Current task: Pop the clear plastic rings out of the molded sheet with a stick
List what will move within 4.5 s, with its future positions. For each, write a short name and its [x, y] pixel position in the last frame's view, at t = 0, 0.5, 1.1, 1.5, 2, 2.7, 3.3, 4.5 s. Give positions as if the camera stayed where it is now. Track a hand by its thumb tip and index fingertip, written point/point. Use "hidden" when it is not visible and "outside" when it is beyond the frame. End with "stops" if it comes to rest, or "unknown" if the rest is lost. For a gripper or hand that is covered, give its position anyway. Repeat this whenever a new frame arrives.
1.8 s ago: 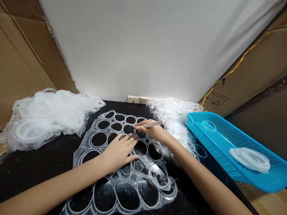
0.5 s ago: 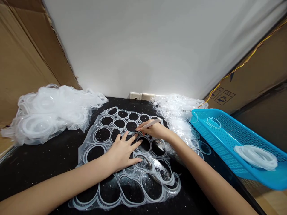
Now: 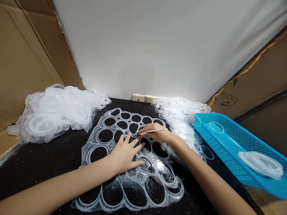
white stick tool: [152, 131] [151, 132] [149, 137] [152, 107] [170, 96] [162, 108] [155, 111] [148, 120]
clear plastic ring: [134, 128] [134, 128] [134, 127] [139, 116] [149, 100] [144, 125] [142, 128] hidden
left hand: [145, 162]/[145, 144] [146, 162]/[144, 143] [145, 164]/[145, 144] [144, 164]/[145, 144] [144, 152]/[144, 146] [138, 124]/[137, 123] [140, 129]/[138, 128] [109, 114]/[109, 112]
right hand: [141, 134]/[137, 134] [140, 134]/[136, 133] [140, 132]/[131, 128] [146, 102]/[140, 97] [156, 93]/[150, 94] [148, 104]/[138, 110] [143, 106]/[134, 112] [138, 122]/[139, 128]

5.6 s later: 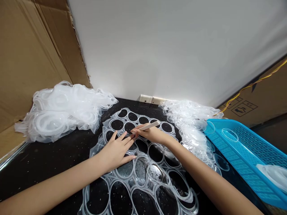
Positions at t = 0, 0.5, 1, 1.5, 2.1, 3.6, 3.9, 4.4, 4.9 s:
white stick tool: [147, 127] [146, 138] [146, 109] [158, 96] [156, 104] [141, 109] [140, 110] [157, 98] [133, 129]
clear molded ring sheet: [137, 164] [138, 164] [137, 165] [138, 164] [137, 164] [131, 166] [131, 166] [131, 166] [133, 164]
clear plastic ring: [130, 127] [130, 127] [133, 119] [147, 104] [148, 108] [121, 125] [121, 128] [142, 110] hidden
left hand: [137, 157]/[137, 139] [136, 158]/[137, 142] [136, 161]/[138, 141] [135, 155]/[137, 143] [123, 135]/[126, 130] [115, 124]/[120, 129] [122, 134]/[126, 139] [107, 117]/[107, 111] [113, 121]/[113, 117]
right hand: [133, 130]/[130, 134] [135, 138]/[130, 134] [139, 105]/[135, 104] [146, 98]/[145, 99] [144, 102]/[140, 104] [136, 97]/[123, 104] [135, 98]/[121, 104] [154, 87]/[138, 90] [121, 127]/[117, 125]

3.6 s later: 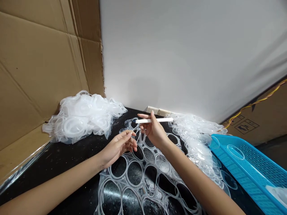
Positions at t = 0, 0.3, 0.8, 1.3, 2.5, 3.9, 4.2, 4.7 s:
white stick tool: [154, 121] [153, 122] [168, 112] [143, 138] [145, 143] [138, 132] [150, 125] [172, 160]
clear molded ring sheet: [146, 171] [146, 171] [146, 171] [144, 171] [141, 161] [145, 171] [145, 171] [146, 169]
clear plastic ring: [139, 133] [139, 136] [155, 121] hidden hidden hidden hidden hidden
left hand: [133, 132]/[135, 136] [138, 141]/[140, 146] [121, 125]/[121, 119] [125, 128]/[124, 126] [122, 128]/[122, 123] [135, 169]/[133, 151] [134, 168]/[134, 151] [130, 153]/[130, 144]
right hand: [150, 110]/[138, 115] [149, 111]/[137, 115] [166, 103]/[151, 104] [134, 135]/[129, 133] [131, 141]/[124, 138] [127, 132]/[125, 141] [138, 123]/[134, 128] [157, 157]/[149, 156]

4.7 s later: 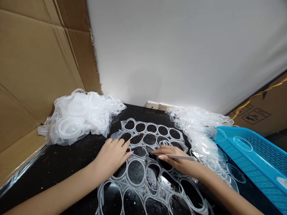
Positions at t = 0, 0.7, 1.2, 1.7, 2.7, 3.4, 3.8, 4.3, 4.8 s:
white stick tool: [175, 157] [195, 166] [228, 194] [253, 175] [138, 145] [148, 160] [151, 162] [143, 153] [141, 170]
clear molded ring sheet: [148, 167] [150, 171] [151, 177] [152, 182] stops
left hand: [130, 151]/[130, 142] [123, 149]/[123, 146] [116, 169]/[115, 173] [124, 155]/[125, 148] [132, 179]/[130, 159] [131, 181]/[134, 167] [130, 182]/[135, 168] [131, 180]/[134, 165] [127, 183]/[131, 169]
right hand: [159, 155]/[151, 154] [183, 157]/[179, 149] [205, 180]/[204, 186] [212, 160]/[198, 148] [121, 148]/[121, 156] [130, 162]/[125, 159] [131, 163]/[126, 159] [125, 156]/[122, 157] [124, 163]/[118, 156]

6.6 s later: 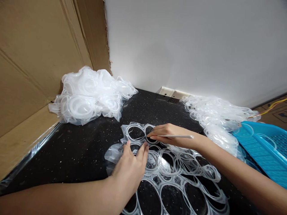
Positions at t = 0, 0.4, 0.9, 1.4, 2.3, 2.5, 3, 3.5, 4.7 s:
white stick tool: [172, 136] [166, 150] [150, 139] [185, 128] [180, 141] [179, 141] [180, 154] [181, 145] [168, 149]
left hand: [138, 168]/[148, 150] [142, 168]/[148, 151] [141, 166]/[149, 151] [142, 158]/[146, 146] [158, 167]/[155, 152] [156, 168]/[155, 151] [157, 165]/[155, 151] [159, 166]/[157, 152] [156, 169]/[157, 150]
right hand: [153, 139]/[147, 142] [146, 147]/[140, 139] [138, 134]/[130, 129] [162, 127]/[155, 132] [160, 143]/[154, 143] [163, 144]/[156, 147] [161, 149]/[153, 142] [162, 148]/[151, 140] [155, 137]/[147, 130]

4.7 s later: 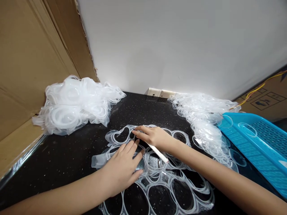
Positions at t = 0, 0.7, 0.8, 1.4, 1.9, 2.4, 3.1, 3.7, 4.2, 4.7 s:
white stick tool: [153, 148] [183, 134] [179, 136] [178, 138] [175, 138] [175, 133] [178, 138] [175, 150] [169, 139] [162, 134]
left hand: [143, 169]/[144, 150] [146, 155]/[144, 148] [151, 157]/[149, 144] [152, 159]/[149, 142] [152, 159]/[148, 143] [150, 158]/[149, 143] [154, 159]/[151, 143] [149, 154]/[152, 145] [147, 154]/[150, 142] [143, 145]/[148, 145]
right hand: [141, 138]/[133, 132] [164, 136]/[160, 140] [161, 139]/[156, 142] [161, 141]/[153, 141] [159, 144]/[152, 144] [165, 139]/[158, 140] [164, 145]/[156, 142] [158, 145]/[151, 140] [155, 135]/[146, 131] [157, 124]/[149, 117]

